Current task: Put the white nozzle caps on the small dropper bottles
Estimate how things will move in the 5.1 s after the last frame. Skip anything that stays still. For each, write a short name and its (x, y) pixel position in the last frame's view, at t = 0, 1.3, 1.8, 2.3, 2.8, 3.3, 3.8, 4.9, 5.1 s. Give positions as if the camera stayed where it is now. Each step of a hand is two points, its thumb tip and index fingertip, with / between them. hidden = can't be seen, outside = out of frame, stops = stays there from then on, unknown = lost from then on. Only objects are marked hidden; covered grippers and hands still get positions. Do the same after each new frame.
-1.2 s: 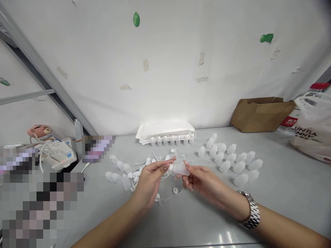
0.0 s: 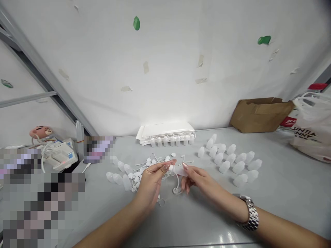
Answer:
translucent dropper bottle: (180, 170) (179, 174) (181, 177) (179, 187) (181, 183) (184, 172) (183, 173) (180, 174) (180, 173)
white nozzle cap: (171, 168) (170, 169) (172, 172) (168, 181) (172, 176) (175, 166) (175, 167) (173, 169) (174, 169)
left hand: (169, 164)/(172, 163) (169, 163)/(171, 164) (171, 165)/(173, 167) (173, 166)/(173, 159) (159, 154)/(165, 155) (160, 154)/(169, 158) (160, 156)/(169, 159) (168, 162)/(168, 159) (167, 161)/(170, 163)
right hand: (182, 166)/(180, 180) (182, 167)/(180, 187) (181, 170)/(182, 187) (178, 177)/(174, 196) (182, 173)/(177, 193) (183, 165)/(181, 181) (183, 166)/(180, 182) (182, 172)/(186, 185) (182, 172)/(182, 183)

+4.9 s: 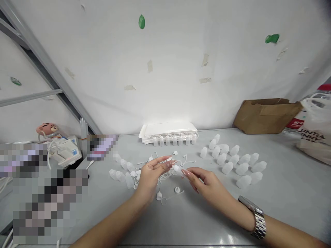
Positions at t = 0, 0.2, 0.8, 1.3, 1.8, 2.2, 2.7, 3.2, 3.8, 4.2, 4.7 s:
translucent dropper bottle: (183, 173) (182, 173) (179, 174) (180, 173) (179, 172) (179, 173) (181, 172) (180, 175) (212, 132) (207, 131) (201, 138)
white nozzle cap: (176, 168) (175, 169) (173, 170) (173, 168) (174, 168) (173, 169) (175, 166) (176, 168) (212, 125) (206, 126) (201, 134)
left hand: (171, 161)/(171, 158) (170, 160)/(173, 162) (168, 163)/(171, 162) (166, 158)/(169, 159) (169, 159)/(173, 162) (171, 161)/(174, 166) (161, 153)/(171, 159) (180, 171)/(182, 168) (165, 161)/(166, 157) (171, 178)/(172, 168) (169, 172)/(171, 175)
right hand: (184, 171)/(188, 185) (185, 172)/(184, 182) (181, 173)/(183, 185) (182, 171)/(180, 180) (183, 171)/(181, 180) (181, 173)/(178, 181) (184, 169)/(183, 182) (179, 179)/(177, 182) (208, 131)/(210, 129) (205, 129)/(207, 130) (200, 139)/(200, 137)

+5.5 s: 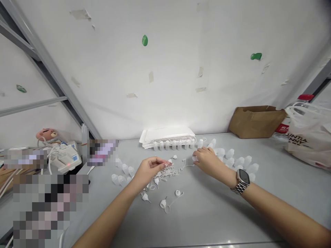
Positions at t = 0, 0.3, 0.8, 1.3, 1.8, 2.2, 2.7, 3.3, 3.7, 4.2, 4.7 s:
translucent dropper bottle: (195, 156) (187, 162) (177, 172) (180, 175) (180, 172) (180, 172) (181, 173) (183, 173) (179, 173) stops
white cap tether strap with ring: (168, 165) (166, 163) (167, 167) (171, 170) (169, 176) (171, 173) (170, 178) (174, 172) (171, 170) stops
left hand: (168, 163)/(168, 165) (162, 156)/(161, 159) (166, 159)/(166, 162) (176, 167)/(174, 166) (173, 165)/(177, 165) (176, 168)/(177, 166) (174, 165)/(177, 166) (175, 165)/(182, 170) (172, 163)/(177, 161) (173, 165)/(181, 171) (173, 164)/(178, 165)
right hand: (195, 159)/(196, 161) (185, 161)/(187, 163) (177, 178)/(179, 184) (176, 179)/(179, 183) (182, 177)/(179, 171) (182, 178)/(178, 170) (176, 174)/(178, 183) (179, 175)/(185, 189) (175, 177)/(175, 176) (181, 175)/(184, 191) (178, 173)/(179, 178)

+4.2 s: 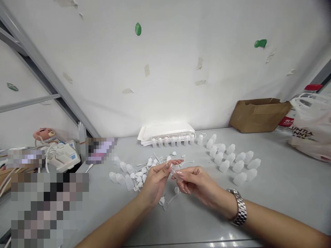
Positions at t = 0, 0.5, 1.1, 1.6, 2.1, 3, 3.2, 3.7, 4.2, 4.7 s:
white cap tether strap with ring: (170, 170) (169, 169) (166, 171) (163, 170) (169, 152) (170, 163) (170, 161) (173, 157) (172, 153) (169, 151)
left hand: (171, 162)/(179, 168) (170, 161)/(177, 162) (167, 157)/(176, 157) (169, 161)/(174, 161) (168, 160)/(174, 160) (172, 161)/(177, 165) (172, 161)/(177, 163) (171, 159)/(177, 162) (172, 162)/(178, 164) (169, 159)/(175, 158)
right hand: (178, 173)/(182, 189) (176, 170)/(177, 175) (178, 169)/(176, 166) (180, 166)/(181, 180) (176, 170)/(175, 166) (177, 171)/(179, 178) (179, 171)/(179, 179) (176, 171)/(178, 172) (177, 172)/(177, 177) (176, 171)/(174, 169)

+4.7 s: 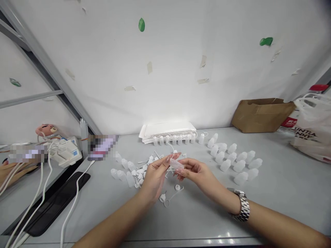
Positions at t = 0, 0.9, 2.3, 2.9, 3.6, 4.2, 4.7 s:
translucent dropper bottle: (177, 165) (179, 166) (177, 168) (190, 148) (182, 157) (178, 165) (181, 165)
white cap tether strap with ring: (171, 149) (170, 150) (179, 151) (189, 139) (181, 146) (172, 163) (175, 164)
left hand: (170, 156)/(176, 156) (172, 159)/(180, 160) (170, 156)/(180, 158) (162, 161)/(160, 161) (165, 164)/(164, 164) (168, 165)/(170, 162) (170, 165)/(171, 161)
right hand: (177, 169)/(175, 166) (178, 167)/(181, 173) (181, 169)/(180, 179) (195, 150)/(191, 156) (186, 158)/(184, 167) (180, 170)/(180, 168) (184, 169)/(182, 164)

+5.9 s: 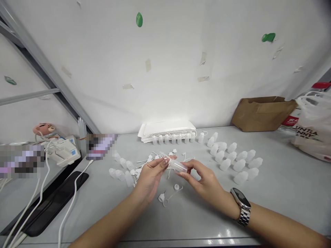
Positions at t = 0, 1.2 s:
right hand: (181, 174)/(181, 170) (184, 160)/(182, 178)

